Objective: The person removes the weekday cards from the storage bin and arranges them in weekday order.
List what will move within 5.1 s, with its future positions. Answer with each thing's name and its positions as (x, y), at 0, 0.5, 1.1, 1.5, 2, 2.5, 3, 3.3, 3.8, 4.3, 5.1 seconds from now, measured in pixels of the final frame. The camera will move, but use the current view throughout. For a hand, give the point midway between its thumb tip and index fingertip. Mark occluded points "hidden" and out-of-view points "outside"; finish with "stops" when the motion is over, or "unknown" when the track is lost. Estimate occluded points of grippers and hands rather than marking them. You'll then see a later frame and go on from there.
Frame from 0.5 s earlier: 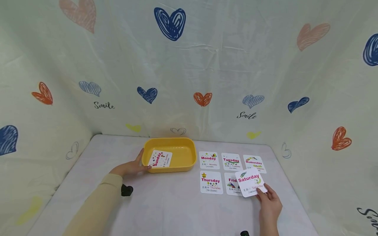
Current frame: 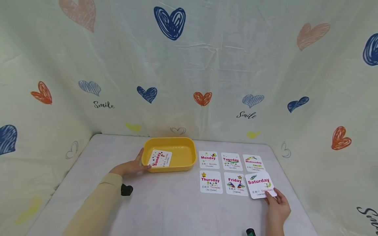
right hand: (271, 191) (275, 195) (276, 196) (276, 197) (274, 197) (274, 198) (264, 188) (245, 178) (219, 166) (189, 162) (165, 157)

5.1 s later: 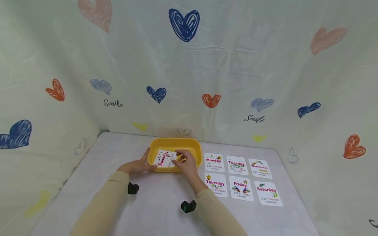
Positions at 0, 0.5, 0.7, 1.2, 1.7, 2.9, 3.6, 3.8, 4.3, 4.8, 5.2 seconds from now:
Sunday card: (165, 159) (165, 159) (165, 159) (164, 160) (164, 159) (165, 159) (167, 158) (168, 158) (171, 156) (175, 151) (181, 149)
right hand: (172, 157) (167, 157) (166, 159) (165, 160) (166, 161) (169, 161) (172, 156) (173, 156) (177, 157) (182, 153) (189, 153)

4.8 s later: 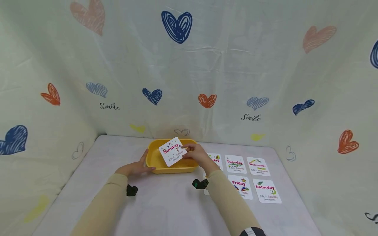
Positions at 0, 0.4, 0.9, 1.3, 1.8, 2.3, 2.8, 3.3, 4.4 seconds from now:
Sunday card: (173, 151) (179, 150) (190, 159) (199, 170) (208, 187) (216, 199) (218, 207) (217, 210) (217, 213)
right hand: (179, 153) (187, 154) (198, 164) (208, 177) (216, 196) (224, 210) (226, 218) (224, 222) (222, 223)

